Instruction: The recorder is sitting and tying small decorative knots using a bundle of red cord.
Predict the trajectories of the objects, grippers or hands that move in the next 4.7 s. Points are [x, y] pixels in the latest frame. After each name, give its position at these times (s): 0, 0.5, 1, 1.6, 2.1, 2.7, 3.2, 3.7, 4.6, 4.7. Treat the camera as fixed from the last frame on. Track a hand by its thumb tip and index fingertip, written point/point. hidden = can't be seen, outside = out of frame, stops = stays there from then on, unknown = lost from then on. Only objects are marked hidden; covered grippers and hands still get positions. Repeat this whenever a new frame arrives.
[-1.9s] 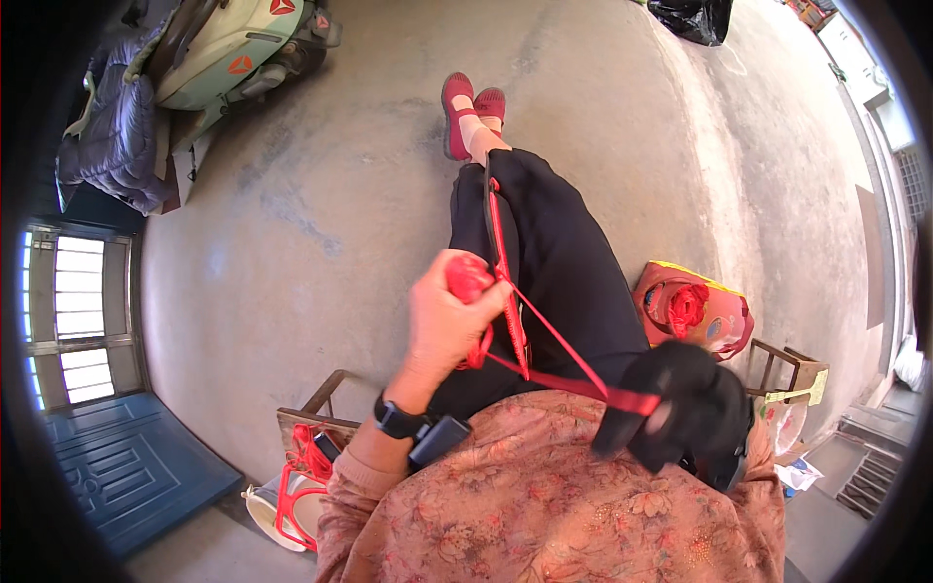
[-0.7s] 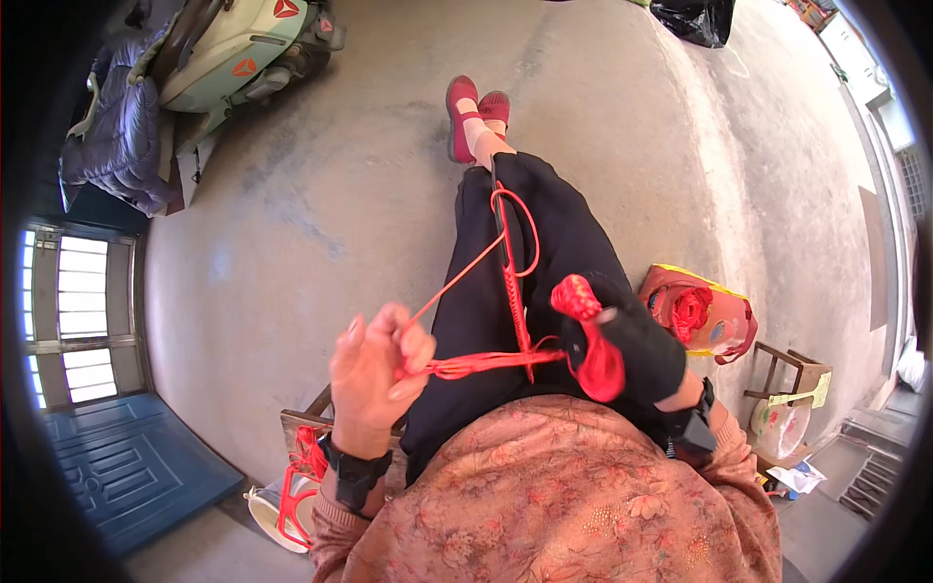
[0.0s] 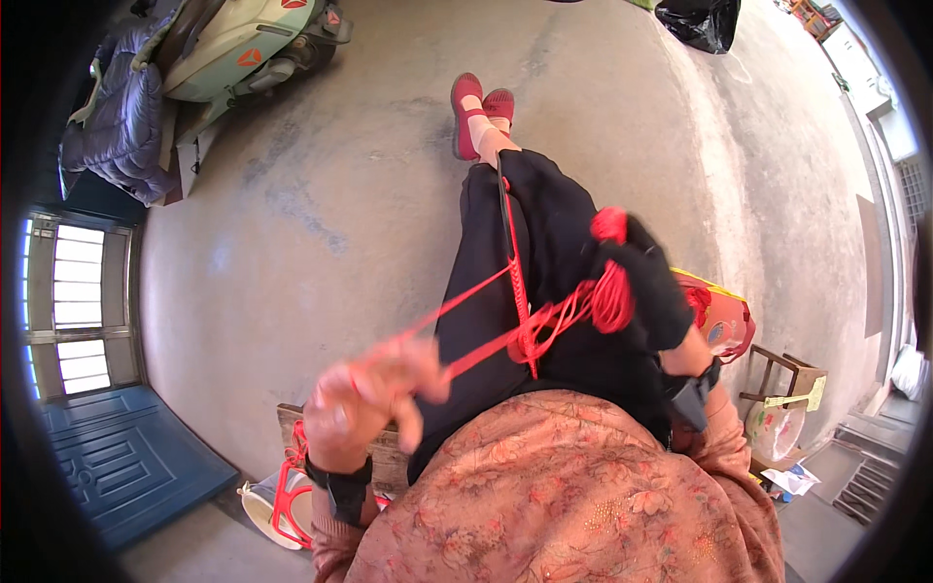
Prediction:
bundle of red cord: [611, 273] [506, 247] [250, 437] [470, 275] [382, 225] [634, 228] [561, 297] [523, 323] [498, 330] [500, 330]
black frame partly wrapped in red cord: [516, 271] [516, 271] [516, 271] [516, 271] [516, 271] [516, 271] [518, 268] [490, 275] [471, 269] [474, 267]
left hand: [347, 412]/[385, 391] [503, 255]/[504, 241] [136, 404]/[148, 359] [508, 294]/[486, 262] [404, 239]/[389, 213] [485, 258]/[498, 223] [364, 323]/[416, 311] [398, 362]/[414, 358] [467, 303]/[469, 297] [477, 309]/[476, 303]
right hand: [598, 236]/[594, 222] [529, 266]/[523, 217] [513, 237]/[515, 159] [598, 388]/[588, 393] [611, 194]/[617, 160] [636, 202]/[624, 177] [529, 307]/[543, 279] [507, 337]/[515, 292] [499, 353]/[495, 312] [501, 353]/[497, 312]

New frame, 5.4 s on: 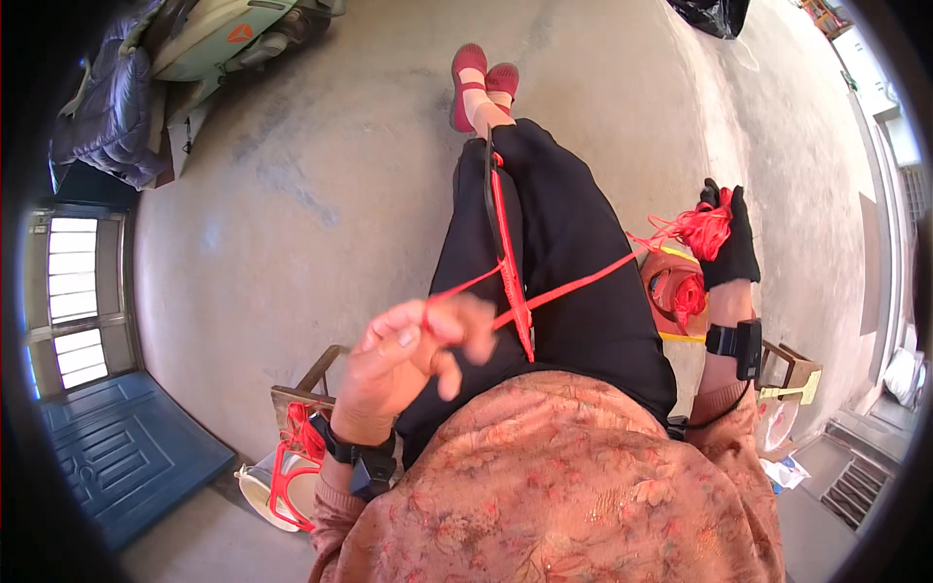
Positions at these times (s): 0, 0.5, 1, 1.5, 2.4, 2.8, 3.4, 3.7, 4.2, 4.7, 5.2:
bundle of red cord: [706, 230] [492, 234] [242, 441] [290, 336] [459, 241] [506, 219] [830, 353] [842, 325] [523, 276] [617, 238] [518, 246]
left hand: [423, 325]/[450, 325] [494, 251]/[499, 232] [184, 452]/[197, 437] [277, 319]/[276, 301] [450, 257]/[447, 229] [492, 256]/[484, 230] [533, 296]/[602, 325] [370, 265]/[445, 283] [380, 398]/[400, 392] [333, 360]/[357, 289] [494, 242]/[502, 229]
right hand: [730, 188]/[704, 178] [525, 250]/[516, 204] [533, 241]/[544, 155] [542, 383]/[520, 375] [518, 247]/[520, 219] [535, 211]/[528, 182] [788, 229]/[762, 183] [762, 254]/[746, 219] [502, 290]/[515, 258] [590, 212]/[610, 199] [536, 225]/[534, 189]

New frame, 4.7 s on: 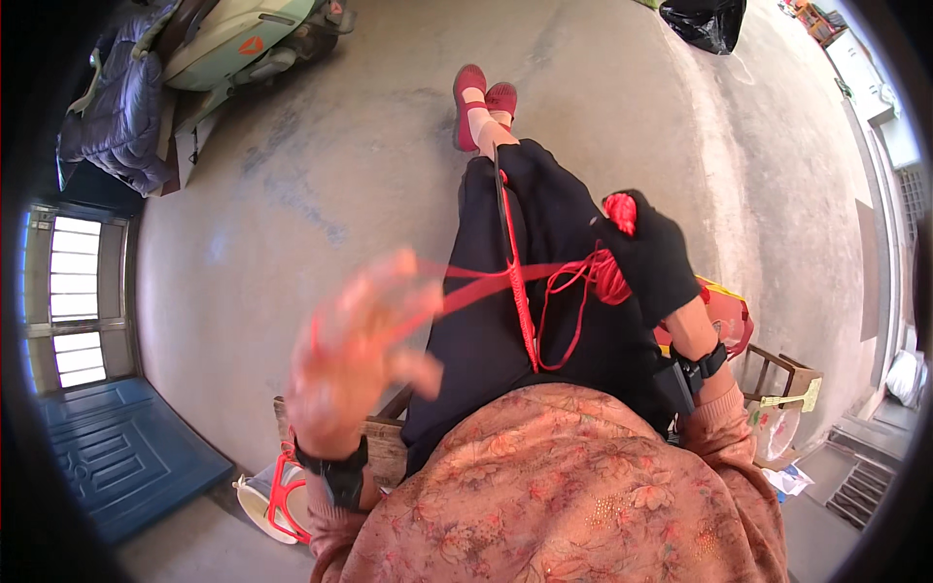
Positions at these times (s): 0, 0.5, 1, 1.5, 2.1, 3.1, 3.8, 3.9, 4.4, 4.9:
bundle of red cord: [615, 251] [521, 259] [296, 401] [359, 305] [379, 219] [482, 246] [700, 418] [759, 421] [554, 289] [571, 271]
left hand: [347, 360]/[372, 293] [498, 255]/[505, 244] [205, 385]/[255, 367] [373, 282]/[371, 271] [400, 232]/[388, 212] [476, 263]/[474, 222] [477, 249]/[529, 258] [511, 255]/[564, 290] [412, 340]/[445, 322] [398, 375]/[433, 365]
right hand: [589, 227]/[609, 214] [539, 239]/[536, 205] [509, 245]/[512, 181] [628, 394]/[616, 399] [624, 197]/[625, 164] [515, 258]/[513, 231] [666, 358]/[632, 320] [685, 382]/[650, 343] [544, 313]/[546, 272] [562, 262]/[564, 235]

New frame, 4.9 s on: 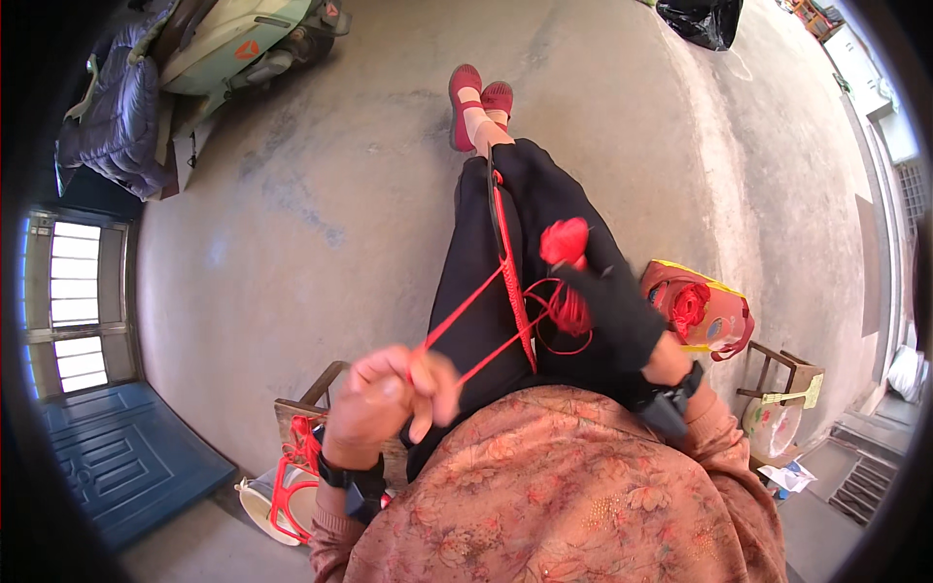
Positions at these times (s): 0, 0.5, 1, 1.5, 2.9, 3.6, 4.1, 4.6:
bundle of red cord: [567, 270] [494, 244] [250, 469] [448, 278] [662, 396] [621, 281] [678, 216] [486, 228]
left hand: [394, 376]/[429, 366] [492, 258]/[490, 233] [140, 492]/[158, 334] [484, 290]/[469, 264] [367, 248]/[453, 218] [423, 331]/[479, 340] [403, 319]/[449, 278] [481, 253]/[484, 232]
right hand: [558, 261]/[560, 234] [523, 265]/[510, 213] [489, 276]/[464, 226] [568, 374]/[561, 364] [671, 321]/[622, 314] [650, 242]/[618, 234] [704, 196]/[680, 173] [523, 258]/[512, 196]

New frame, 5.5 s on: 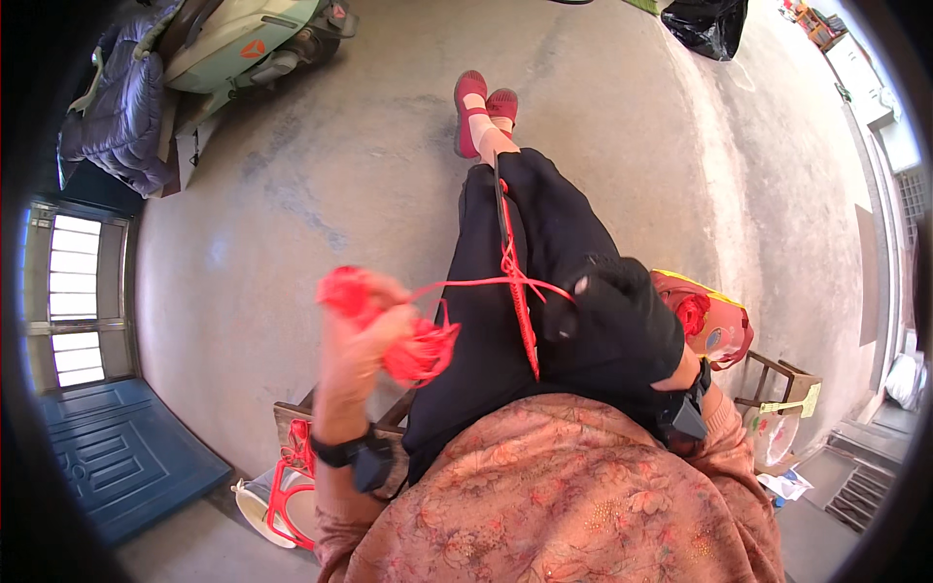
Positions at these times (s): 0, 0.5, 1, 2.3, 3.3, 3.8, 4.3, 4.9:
bundle of red cord: [386, 324] [477, 289] [485, 255] [525, 299] [369, 235] [298, 322] [469, 273] [460, 224]
left hand: [405, 309]/[392, 299] [506, 288]/[489, 267] [485, 272]/[484, 237] [397, 437]/[409, 445] [320, 236]/[352, 208] [279, 287]/[294, 277] [496, 277]/[477, 258] [440, 239]/[435, 214]
right hand: [570, 302]/[553, 301] [601, 305]/[591, 276] [517, 260]/[513, 245] [506, 315]/[521, 293] [564, 225]/[583, 165] [577, 331]/[566, 342] [615, 328]/[616, 326] [539, 230]/[534, 206]

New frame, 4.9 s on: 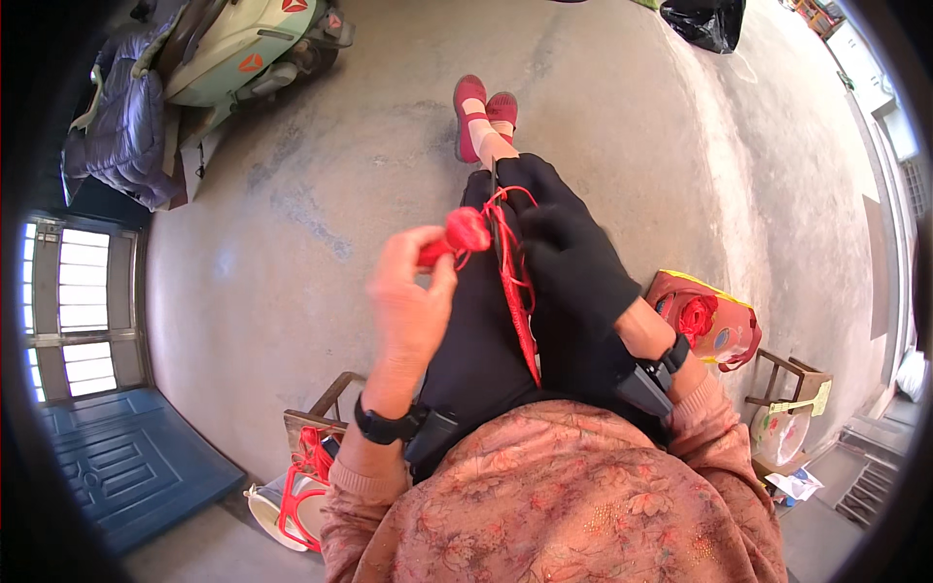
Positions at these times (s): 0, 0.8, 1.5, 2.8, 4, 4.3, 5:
bundle of red cord: [456, 236] [470, 248] [502, 249] [533, 314] [514, 341] [519, 336] [695, 252]
black frame partly wrapped in red cord: [509, 280] [509, 280] [509, 280] [498, 283] [482, 266] [486, 268] [493, 291]
left hand: [437, 251]/[431, 227] [467, 267]/[459, 250] [490, 276]/[484, 255] [386, 349]/[387, 346] [487, 349]/[490, 332] [484, 328]/[488, 311] [458, 380]/[474, 399]
right hand: [536, 240]/[530, 215] [515, 248]/[521, 210] [525, 260]/[527, 232] [506, 330]/[519, 296] [509, 365]/[514, 327] [509, 359]/[522, 325] [712, 184]/[687, 196]

